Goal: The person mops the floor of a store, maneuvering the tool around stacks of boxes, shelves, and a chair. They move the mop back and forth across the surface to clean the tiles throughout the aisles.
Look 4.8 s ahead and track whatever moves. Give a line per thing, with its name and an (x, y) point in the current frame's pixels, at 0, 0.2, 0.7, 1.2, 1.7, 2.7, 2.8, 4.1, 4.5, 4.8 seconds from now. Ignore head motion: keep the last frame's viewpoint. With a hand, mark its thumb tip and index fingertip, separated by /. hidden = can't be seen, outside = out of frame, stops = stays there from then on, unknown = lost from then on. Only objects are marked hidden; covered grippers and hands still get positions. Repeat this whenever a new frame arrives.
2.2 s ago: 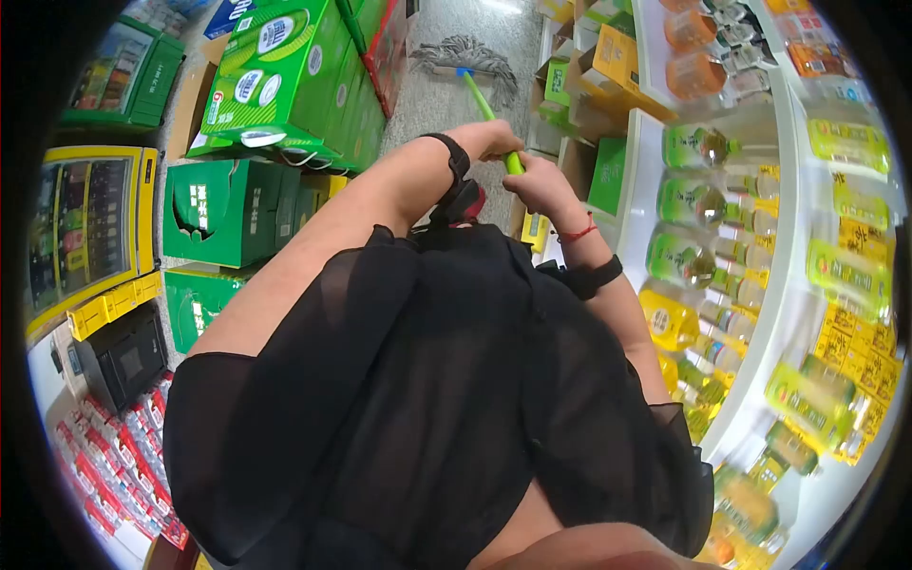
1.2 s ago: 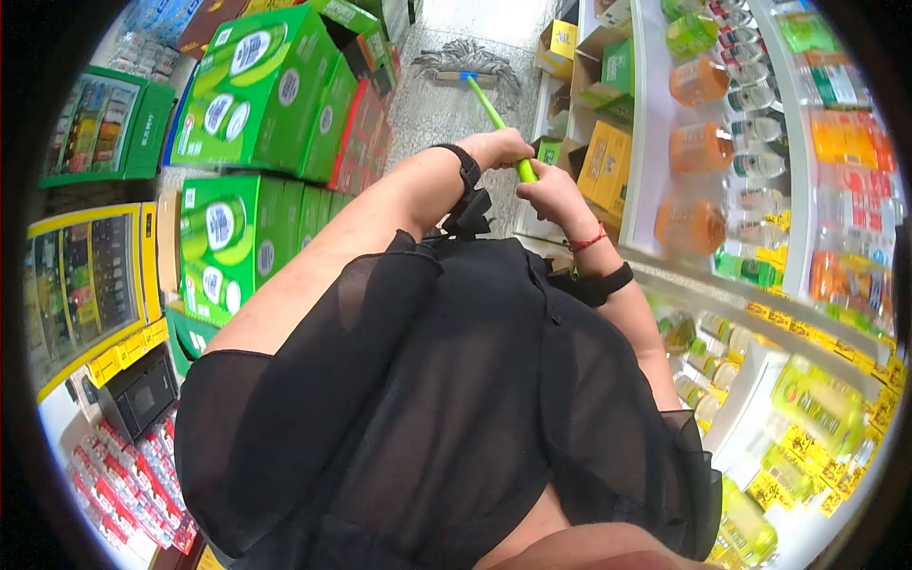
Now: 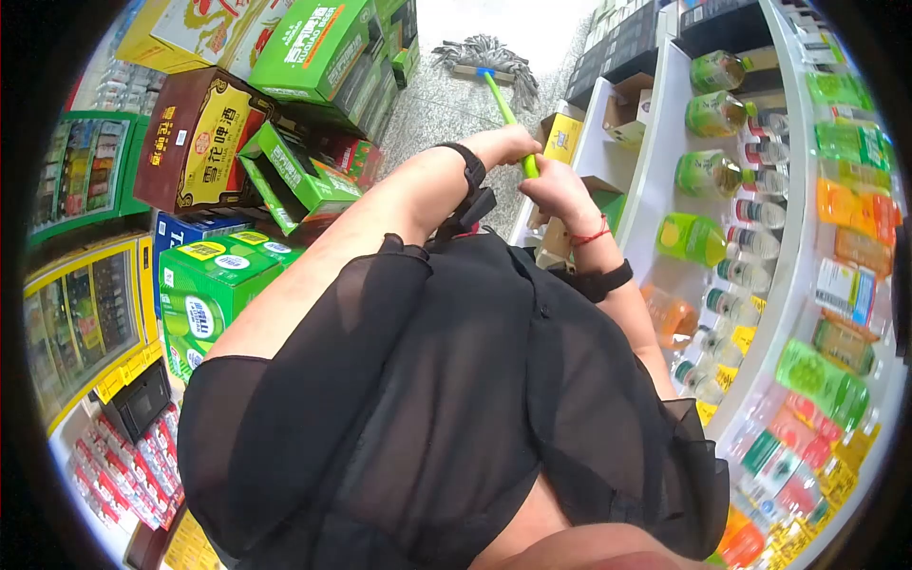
green-handled string mop: (503, 104) (512, 78) (513, 16) outside outside outside outside outside outside outside
left hand: (540, 151)/(525, 155) (547, 125)/(534, 111) (562, 59)/(551, 64) outside/(552, 8) outside outside outside outside outside outside
right hand: (528, 183)/(534, 172) (543, 148)/(549, 143) (575, 63)/(574, 60) outside outside outside outside unknown

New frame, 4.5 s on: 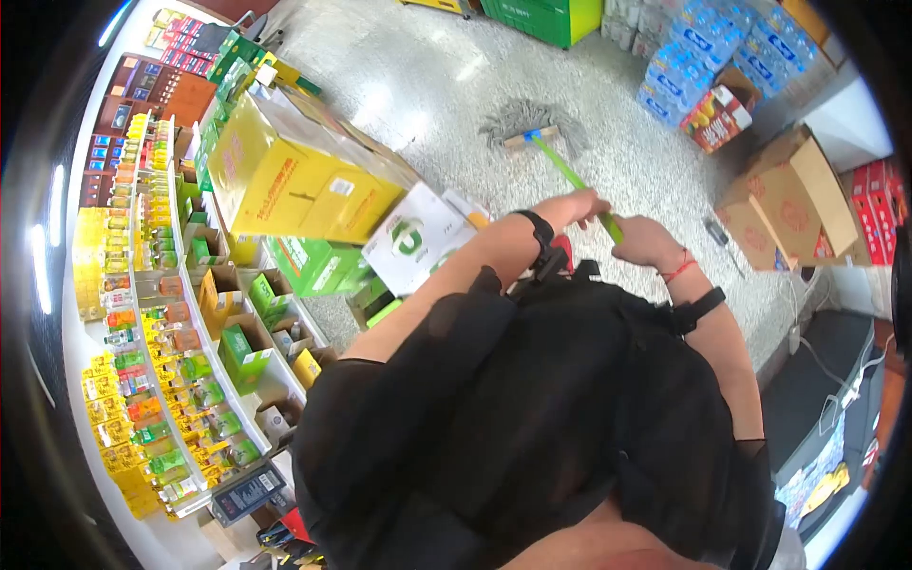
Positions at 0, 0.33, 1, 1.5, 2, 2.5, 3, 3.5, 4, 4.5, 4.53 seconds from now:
green-handled string mop: (561, 167) (535, 100) (504, 24) outside outside outside outside outside outside outside outside
left hand: (611, 208)/(599, 215) (595, 138)/(581, 145) (549, 49)/(553, 53) (514, 4)/(515, 7) outside outside outside outside outside outside outside
right hand: (623, 246)/(620, 230) (607, 154)/(602, 142) (561, 39)/(556, 40) outside outside outside outside outside outside outside outside

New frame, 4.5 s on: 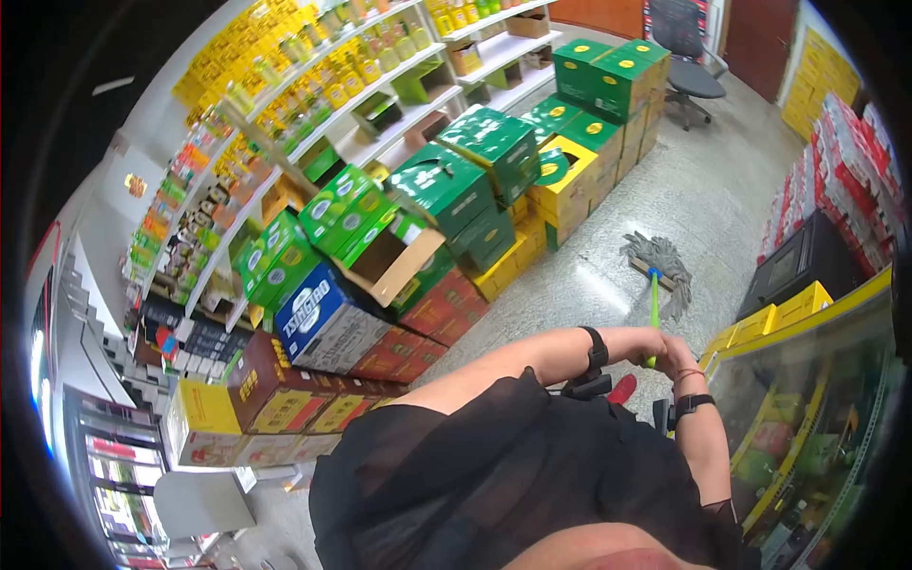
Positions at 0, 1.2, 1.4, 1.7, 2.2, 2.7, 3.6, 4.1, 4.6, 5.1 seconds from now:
green-handled string mop: (654, 302) (723, 171) (724, 152) (732, 139) (752, 119) (756, 110) (761, 87) (776, 86) (779, 83) (768, 71)
left hand: (660, 352)/(660, 347) (731, 202)/(728, 202) (729, 179)/(727, 180) (737, 162)/(735, 163) (754, 136)/(754, 138) (763, 122)/(764, 123) (770, 96)/(769, 99) (788, 95)/(786, 99) (791, 90)/(789, 95) (781, 79)/(779, 85)
right hand: (656, 328)/(647, 336) (723, 193)/(719, 197) (721, 172)/(717, 177) (728, 160)/(724, 164) (748, 131)/(747, 134) (753, 123)/(751, 127) (763, 99)/(760, 100) (779, 96)/(777, 97) (783, 93)/(781, 95) (781, 81)/(781, 84)

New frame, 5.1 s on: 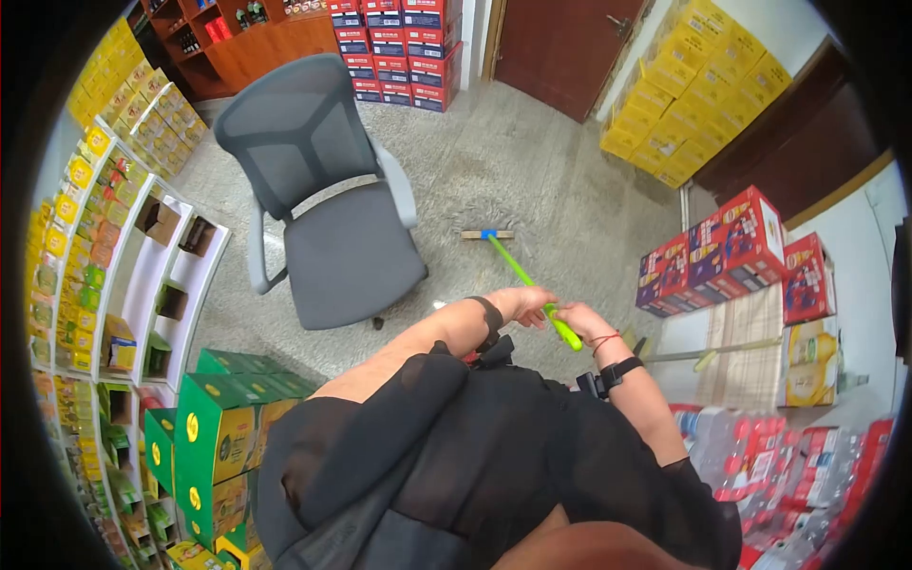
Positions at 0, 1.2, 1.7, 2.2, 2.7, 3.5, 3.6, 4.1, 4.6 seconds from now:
green-handled string mop: (516, 266) (534, 132) (493, 95) (459, 66) (451, 43) (401, 33) (388, 35) (355, 37) (329, 29)
left hand: (558, 297)/(550, 301) (562, 161)/(558, 167) (534, 114)/(526, 124) (498, 81)/(491, 90) (473, 64)/(471, 67) (425, 35)/(422, 44) (414, 36)/(412, 44) (382, 33)/(381, 41) (350, 29)/(350, 36)
right hand: (555, 315)/(553, 317) (588, 153)/(584, 155) (554, 104)/(549, 104) (512, 70)/(506, 69) (493, 33)/(489, 36) (436, 23)/(434, 24) (423, 22)/(422, 24) (387, 20)/(385, 22) (354, 13)/(354, 16)

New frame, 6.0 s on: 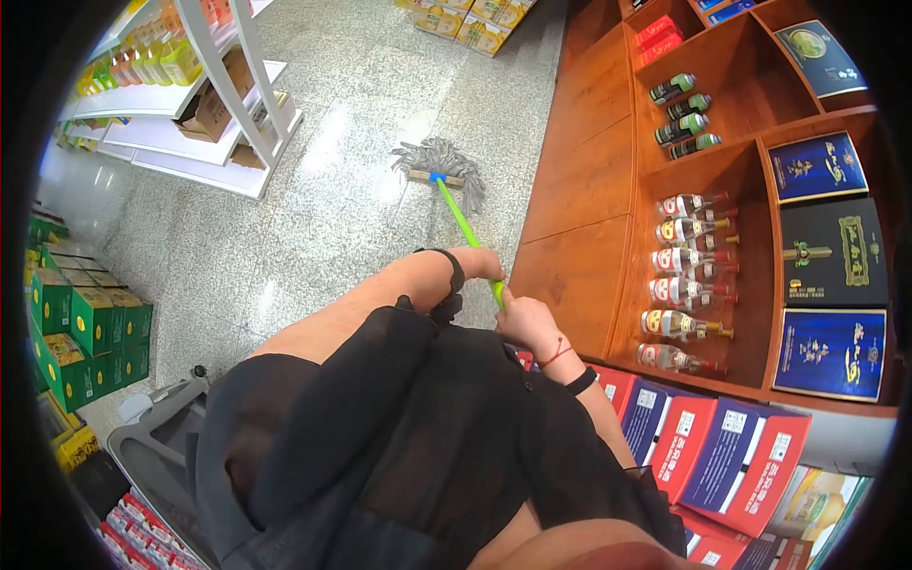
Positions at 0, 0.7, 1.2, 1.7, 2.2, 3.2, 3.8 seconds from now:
green-handled string mop: (462, 221) (493, 110) (489, 71) (455, 13) outside outside outside
left hand: (506, 278)/(490, 273) (531, 150)/(510, 147) (523, 104)/(505, 103) (494, 36)/(481, 43) (478, 7)/(466, 15) outside outside
right hand: (505, 314)/(511, 293) (539, 158)/(536, 148) (540, 104)/(536, 99) (505, 25)/(504, 26) outside outside outside

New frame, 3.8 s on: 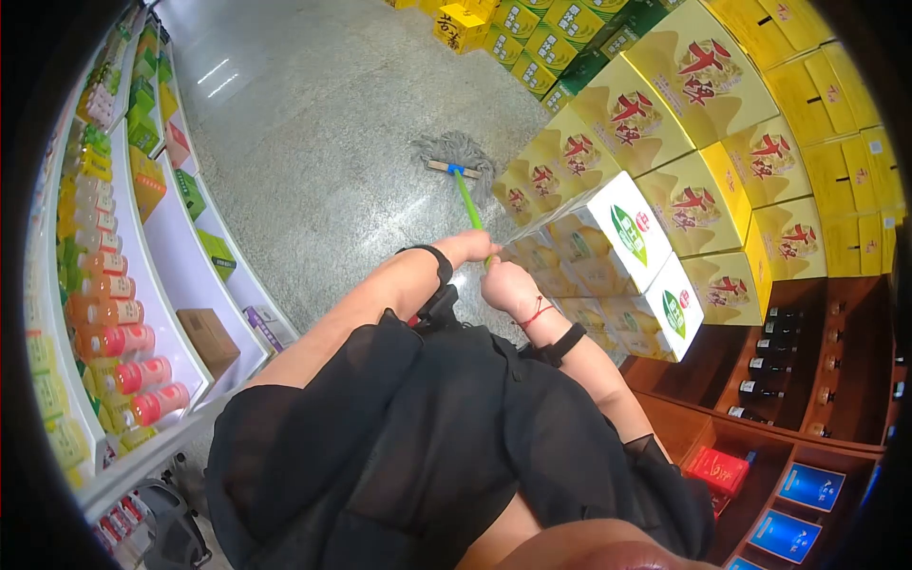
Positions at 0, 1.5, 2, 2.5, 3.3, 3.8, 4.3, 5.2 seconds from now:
green-handled string mop: (470, 205) (510, 55) (446, 45) (464, 28) (446, 27) (427, 22) (412, 22) (336, 97)
left hand: (501, 251)/(487, 245) (522, 79)/(521, 87) (417, 65)/(416, 71) (441, 30)/(438, 36) (420, 31)/(415, 38) (414, 24)/(412, 29) (408, 26)/(406, 31) (377, 63)/(383, 70)
right hand: (495, 277)/(500, 268) (517, 75)/(514, 79) (447, 62)/(448, 74) (433, 43)/(438, 53) (417, 49)/(419, 57) (410, 38)/(412, 47) (403, 45)/(405, 50) (363, 84)/(358, 92)

